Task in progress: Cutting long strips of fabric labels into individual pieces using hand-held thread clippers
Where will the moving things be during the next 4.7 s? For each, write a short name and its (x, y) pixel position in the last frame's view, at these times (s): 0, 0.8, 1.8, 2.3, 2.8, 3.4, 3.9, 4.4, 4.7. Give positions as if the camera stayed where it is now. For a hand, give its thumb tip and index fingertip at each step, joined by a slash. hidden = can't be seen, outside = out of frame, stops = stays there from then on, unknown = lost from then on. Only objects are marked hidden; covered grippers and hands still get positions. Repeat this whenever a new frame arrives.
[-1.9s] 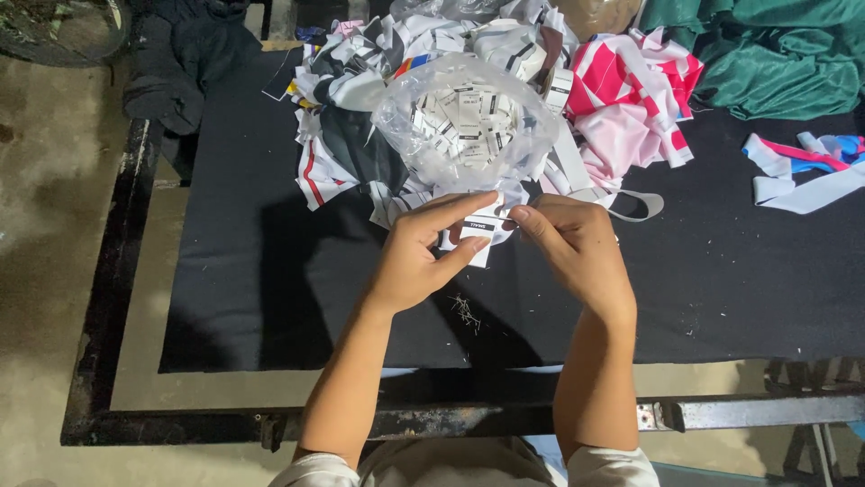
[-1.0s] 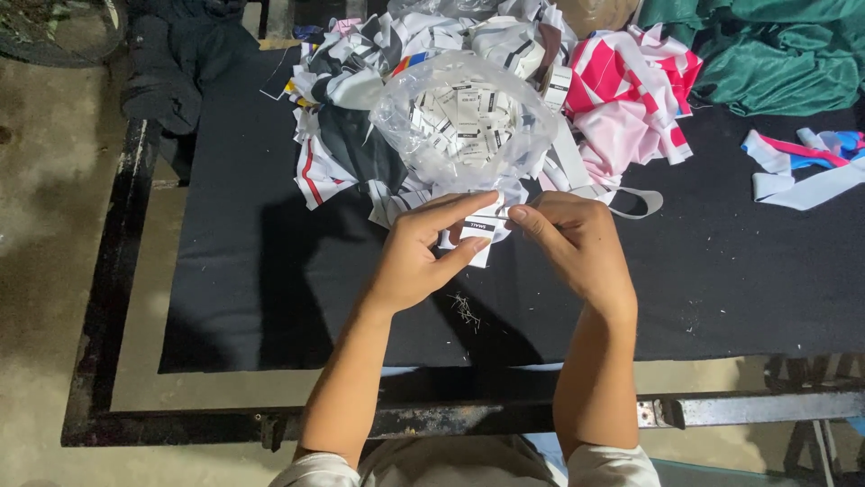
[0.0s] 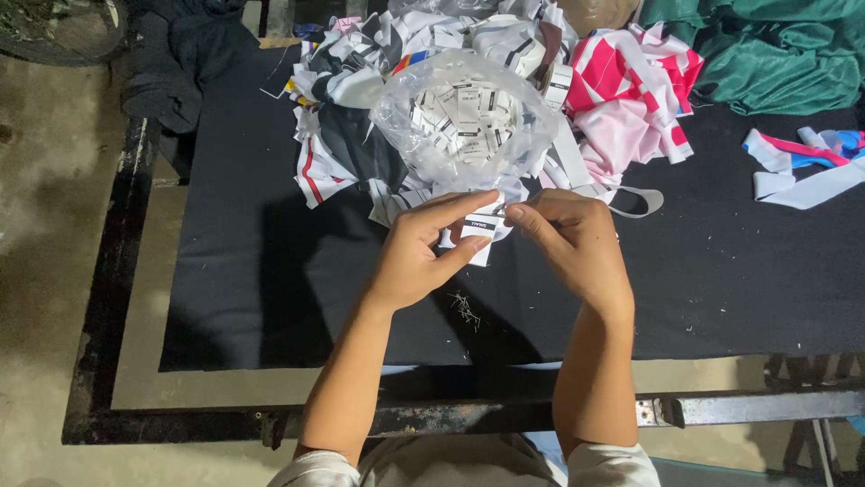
red and green thread clippers: (515, 222) (513, 222) hidden hidden (581, 259) stops
long white printed label strip: (487, 214) (485, 214) (524, 214) (507, 202) (563, 245) (574, 188) (510, 172) stops
short white label piece: hidden hidden (470, 219) (488, 252) (395, 376) (453, 229) (471, 231) (469, 219) (474, 205)
left hand: (484, 240)/(497, 193) (485, 241)/(499, 195) (475, 224)/(485, 188) (499, 249)/(507, 219) (382, 366)/(398, 362) (457, 230)/(463, 184) (472, 239)/(488, 190) (479, 226)/(481, 179) (470, 218)/(466, 178)
right hand: (499, 196)/(515, 235) (493, 201)/(505, 230) (551, 240)/(560, 232) (536, 223)/(509, 160) (708, 149)/(704, 135) (651, 158)/(676, 156) (492, 229)/(484, 197) (507, 201)/(511, 198) (524, 193)/(531, 191)

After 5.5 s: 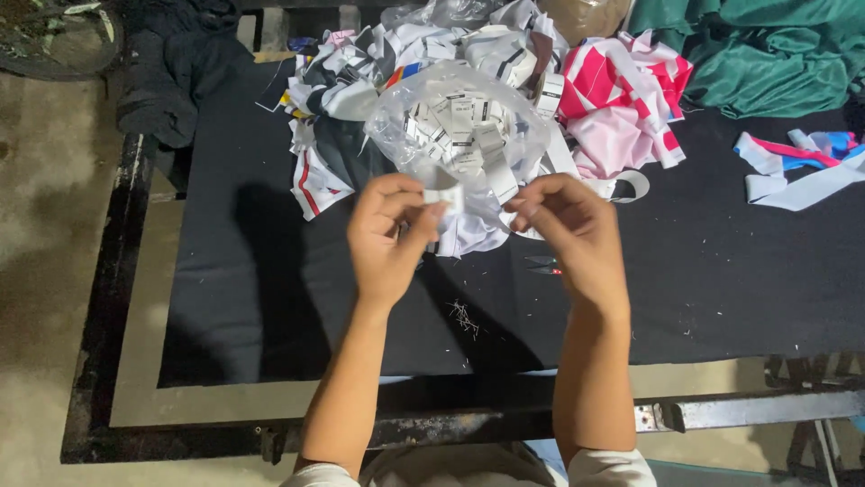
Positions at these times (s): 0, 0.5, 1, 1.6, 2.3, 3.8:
long white printed label strip: (503, 187) (498, 181) (503, 187) (565, 193) (564, 206) (541, 178)
left hand: (441, 205)/(422, 191) (460, 218)/(454, 192) (468, 278)/(475, 240) (460, 272)/(459, 232) (468, 274)/(465, 235) (378, 199)/(388, 230)
right hand: (522, 204)/(522, 197) (496, 205)/(510, 201) (508, 179)/(517, 185) (457, 119)/(483, 111) (527, 254)/(531, 220) (680, 129)/(652, 129)

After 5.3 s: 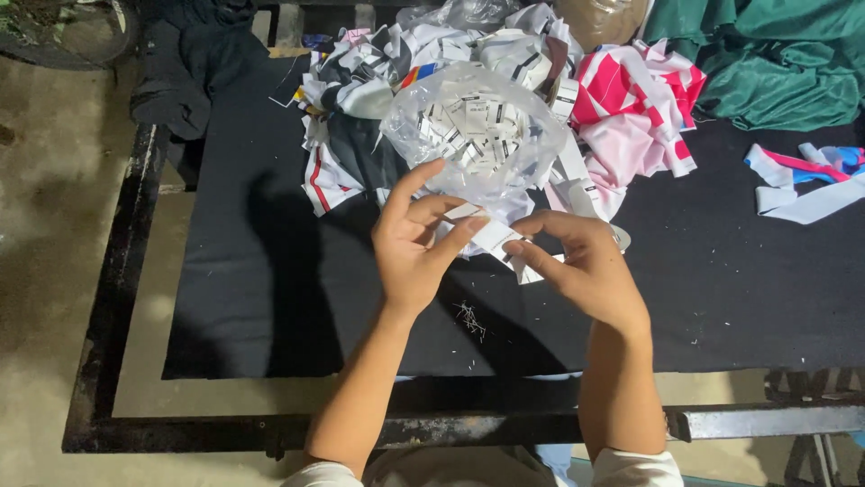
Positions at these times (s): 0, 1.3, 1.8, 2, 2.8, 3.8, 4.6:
long white printed label strip: (500, 241) (455, 195) (485, 247) (470, 274) (471, 193) (492, 267) (516, 187)
left hand: (481, 223)/(441, 164) (237, 174)/(222, 171) (354, 159)/(316, 137) (535, 278)/(520, 197) (331, 171)/(316, 155) (500, 226)/(491, 175) (466, 207)/(451, 156)
right hand: (511, 244)/(503, 232) (636, 204)/(630, 203) (596, 192)/(608, 191) (520, 224)/(531, 222) (614, 188)/(603, 179) (557, 216)/(556, 182) (604, 196)/(606, 148)

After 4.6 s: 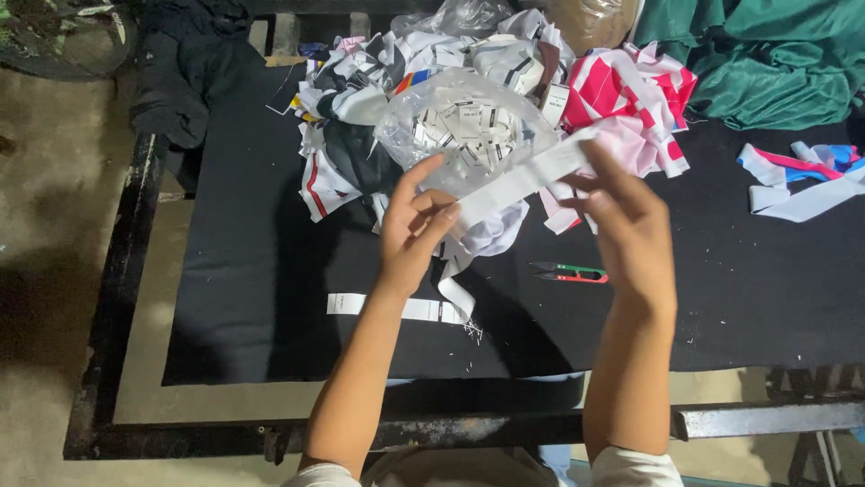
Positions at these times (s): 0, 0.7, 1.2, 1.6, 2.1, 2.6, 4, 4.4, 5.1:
long white printed label strip: (507, 189) (466, 239) (519, 196) (572, 180) (545, 208) (522, 183) (548, 184) (564, 185) (557, 186)
left hand: (457, 209)/(441, 160) (460, 213)/(447, 163) (472, 227)/(463, 172) (451, 222)/(447, 175) (465, 218)/(455, 173) (447, 216)/(434, 167) (445, 214)/(433, 173) (446, 227)/(456, 217) (439, 228)/(435, 214)
right hand: (590, 197)/(593, 149) (493, 307)/(477, 211) (614, 213)/(592, 146) (749, 165)/(716, 136) (504, 303)/(488, 207) (629, 215)/(606, 139) (690, 192)/(666, 130) (693, 192)/(688, 133) (674, 194)/(689, 140)

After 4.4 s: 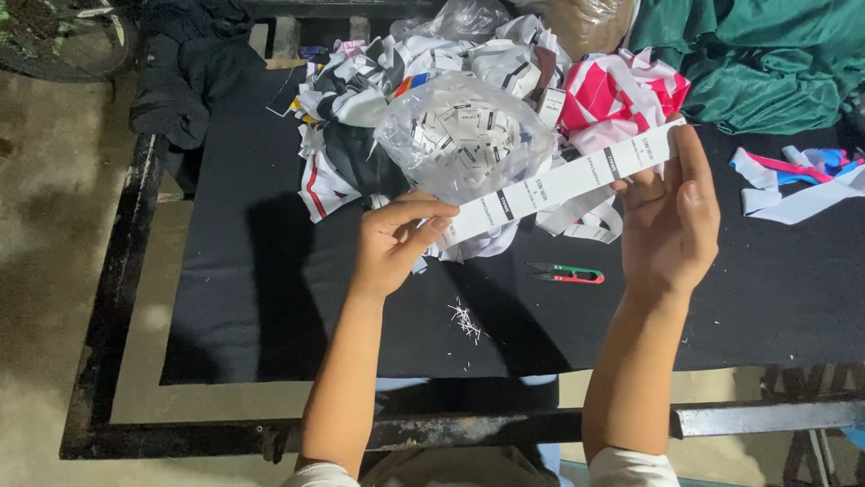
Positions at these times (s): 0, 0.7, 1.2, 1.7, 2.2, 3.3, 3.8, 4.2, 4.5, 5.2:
red and green thread clippers: (569, 273) (569, 273) (569, 273) (569, 273) (569, 273) (513, 253) (562, 203) (668, 173) (699, 185) (749, 210)
long white printed label strip: (561, 183) (554, 184) (576, 182) (576, 161) (513, 193) (532, 205) (486, 180) (538, 167) (526, 150) (549, 152)
left hand: (446, 224)/(455, 213) (439, 225)/(436, 210) (446, 219)/(443, 212) (355, 181)/(354, 178) (368, 175)/(363, 163) (447, 202)/(444, 198) (432, 205)/(434, 208) (422, 202)/(423, 202) (342, 171)/(350, 173) (306, 169)/(318, 169)
right hand: (687, 189)/(681, 132) (668, 192)/(682, 139) (691, 190)/(714, 140) (751, 194)/(793, 155) (624, 188)/(639, 156) (488, 314)/(492, 206) (531, 229)/(530, 147) (664, 192)/(657, 120) (710, 187)/(703, 122) (744, 186)/(773, 156)

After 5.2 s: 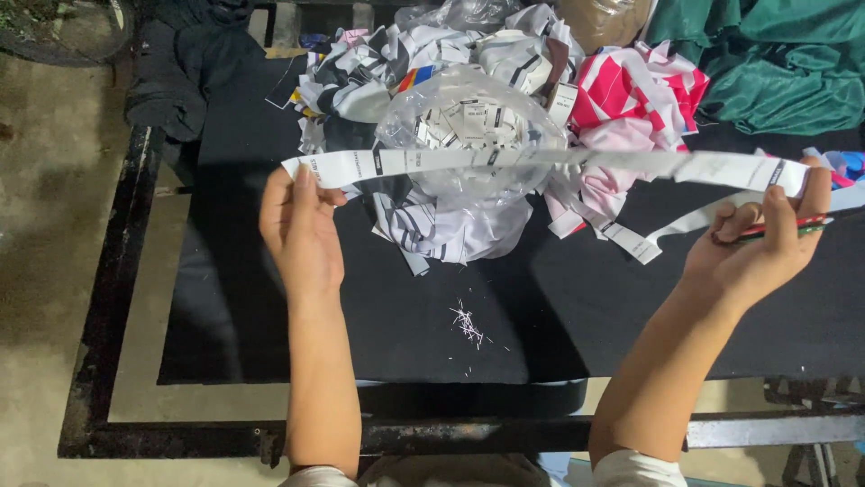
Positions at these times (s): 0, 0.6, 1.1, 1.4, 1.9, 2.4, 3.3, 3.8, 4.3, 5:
red and green thread clippers: (777, 230) (743, 232) (655, 213) (581, 234) (586, 222) (577, 248) (576, 181) (562, 212) (556, 219) (518, 239)
long white printed label strip: (561, 160) (569, 229) (543, 244) (522, 247) (478, 213) (520, 272) (474, 244) (471, 235) (476, 241) (484, 255)
left hand: (303, 174)/(315, 173) (320, 210)/(325, 219) (427, 197)/(421, 185) (480, 233)/(479, 223) (400, 183)/(396, 177) (512, 287)/(529, 243) (465, 220)/(468, 182) (472, 231)/(476, 192) (477, 248)/(486, 196) (489, 252)/(507, 205)
right hand: (768, 198)/(802, 166) (789, 201)/(786, 203) (645, 193)/(658, 166) (542, 240)/(522, 199) (527, 242)/(536, 221) (522, 262)/(522, 259) (580, 192)/(577, 176) (587, 188)/(559, 217) (568, 197)/(575, 229) (514, 217)/(525, 251)

